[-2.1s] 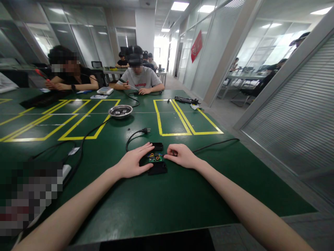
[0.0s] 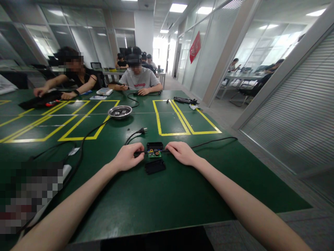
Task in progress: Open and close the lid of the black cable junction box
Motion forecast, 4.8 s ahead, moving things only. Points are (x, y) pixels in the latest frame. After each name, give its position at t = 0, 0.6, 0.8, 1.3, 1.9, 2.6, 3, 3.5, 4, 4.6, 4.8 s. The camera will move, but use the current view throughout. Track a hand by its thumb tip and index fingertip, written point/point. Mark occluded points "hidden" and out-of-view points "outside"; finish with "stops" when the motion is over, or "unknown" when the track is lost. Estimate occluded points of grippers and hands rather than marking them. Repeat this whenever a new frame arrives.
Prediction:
green circuit board with black power cable: (154, 153) (154, 166) (154, 162) stops
black junction box lid: (155, 146) (155, 146) (155, 146) (155, 146) (154, 146) (155, 151) stops
left hand: (143, 153)/(141, 155) (146, 156)/(134, 163) (145, 153)/(134, 161) (146, 155)/(138, 162) (146, 153)/(145, 153) (150, 171)/(148, 157) (151, 170)/(152, 151) (150, 170)/(152, 155) stops
right hand: (166, 147)/(168, 153) (163, 156)/(172, 162) (163, 154)/(172, 160) (163, 156)/(167, 160) (162, 153)/(160, 149) (163, 157)/(155, 145) (160, 158)/(158, 153) (161, 159)/(161, 152) stops

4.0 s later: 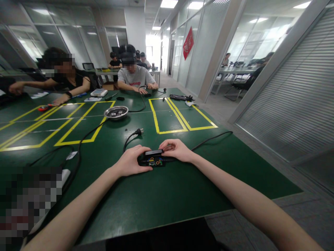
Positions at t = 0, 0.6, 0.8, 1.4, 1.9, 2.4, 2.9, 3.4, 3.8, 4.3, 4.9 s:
black junction box base: (156, 165) (155, 165) (155, 165) (156, 165) (156, 165) (157, 164) (155, 160) (154, 160) (155, 159) (155, 158) (156, 156)
left hand: (151, 168)/(152, 153) (151, 168)/(152, 154) (151, 168)/(151, 153) (150, 168)/(151, 153) (151, 168)/(153, 154) (151, 167)/(151, 157) (152, 162)/(153, 155) (154, 161)/(152, 156) (155, 162)/(154, 155) (154, 158)/(151, 154) (154, 158)/(152, 152)
right hand: (161, 156)/(160, 150) (160, 156)/(162, 151) (160, 156)/(162, 151) (160, 157)/(164, 152) (162, 159)/(166, 154) (165, 160)/(165, 157) (160, 163)/(155, 155) (157, 162)/(154, 156) (157, 161)/(154, 156) (159, 160)/(154, 157) (158, 158)/(155, 152)

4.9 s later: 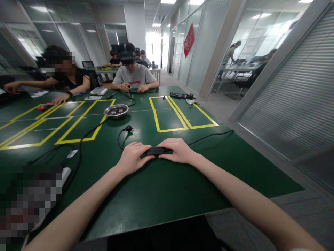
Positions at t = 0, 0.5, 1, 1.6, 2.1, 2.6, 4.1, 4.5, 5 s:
green circuit board with black power cable: hidden hidden hidden hidden hidden (204, 126) (179, 134) (160, 155) (164, 147)
black junction box lid: (156, 150) (153, 152) (191, 117) (209, 118) (207, 124) (209, 122) hidden (157, 149) (154, 144)
black junction box base: (156, 154) (177, 134) (190, 121) (208, 122) (204, 126) (203, 129) (177, 137) (160, 165) (160, 165)
left hand: (154, 157)/(152, 151) (154, 152)/(153, 151) (146, 149)/(150, 142) (148, 152)/(151, 147) (148, 153)/(152, 147) (147, 153)/(152, 142) (150, 155)/(155, 146) (155, 164)/(158, 150) (154, 163)/(155, 146)
right hand: (158, 157)/(156, 150) (157, 162)/(147, 148) (188, 122)/(191, 114) (205, 121)/(212, 117) (203, 126)/(209, 123) (213, 123)/(213, 121) (177, 138)/(177, 133) (157, 162)/(154, 153) (173, 147)/(173, 145)

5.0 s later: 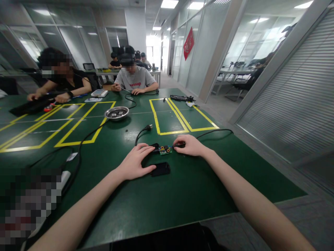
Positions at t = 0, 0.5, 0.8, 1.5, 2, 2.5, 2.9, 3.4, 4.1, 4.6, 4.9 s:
green circuit board with black power cable: (165, 150) (155, 160) (154, 159) (155, 157) (157, 154) (158, 159) (157, 169) (156, 166) (155, 159) stops
black junction box base: (161, 169) (161, 169) (161, 169) (161, 169) (161, 169) (161, 169) (161, 169) (159, 164) (157, 158) stops
left hand: (154, 166)/(156, 149) (155, 166)/(158, 151) (155, 164)/(158, 152) (150, 158)/(152, 154) (147, 155)/(148, 154) (144, 161)/(144, 162) (143, 171)/(141, 175) (144, 166)/(147, 166) (144, 159)/(143, 164) (146, 156)/(145, 162) (147, 154)/(145, 161)
right hand: (173, 150)/(174, 148) (165, 157)/(167, 159) (163, 156)/(164, 159) (163, 155)/(165, 157) (169, 152)/(172, 153) (168, 154)/(175, 157) (166, 162)/(174, 167) (163, 163)/(168, 167) (167, 156)/(167, 159) stops

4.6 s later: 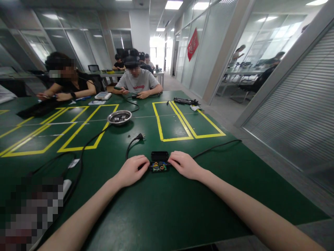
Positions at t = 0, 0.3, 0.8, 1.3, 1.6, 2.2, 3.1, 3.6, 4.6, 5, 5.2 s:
black junction box lid: (160, 155) (160, 155) (160, 155) (160, 155) (159, 156) (160, 157) (160, 158) (158, 162) (160, 164) (162, 165) (162, 166)
left hand: (149, 163)/(148, 169) (150, 161)/(147, 168) (150, 164)/(150, 167) (149, 165)/(149, 169) (155, 173)/(153, 160) (153, 173)/(154, 156) (153, 173)/(157, 155) (153, 173)/(156, 162) (156, 170)/(158, 163) (158, 171)/(161, 162) (159, 170)/(161, 163)
right hand: (168, 160)/(170, 166) (168, 163)/(170, 166) (171, 165)/(168, 167) (171, 166)/(169, 169) (169, 160)/(166, 156) (167, 160)/(165, 153) (167, 160)/(163, 154) (166, 164)/(163, 160) (165, 169)/(160, 162) stops

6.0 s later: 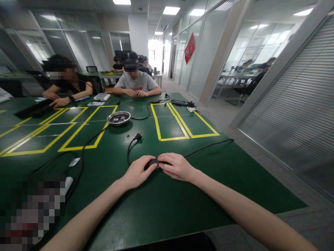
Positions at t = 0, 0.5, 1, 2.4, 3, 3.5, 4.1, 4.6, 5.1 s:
green circuit board with black power cable: hidden hidden hidden hidden (203, 136) (204, 136) (206, 136) (210, 134) (181, 144)
black junction box lid: (156, 162) (159, 163) (158, 163) (202, 133) (207, 130) hidden hidden hidden hidden
black junction box base: (158, 167) (159, 167) (158, 168) (201, 136) (203, 138) (203, 140) (203, 139) (203, 139) (177, 150)
right hand: (162, 169)/(157, 169) (160, 169)/(161, 163) (159, 169)/(159, 161) (199, 136)/(203, 129) (208, 132)/(208, 132) (208, 132)/(213, 131) (203, 135)/(204, 133) (206, 135)/(209, 131) (179, 148)/(177, 143)

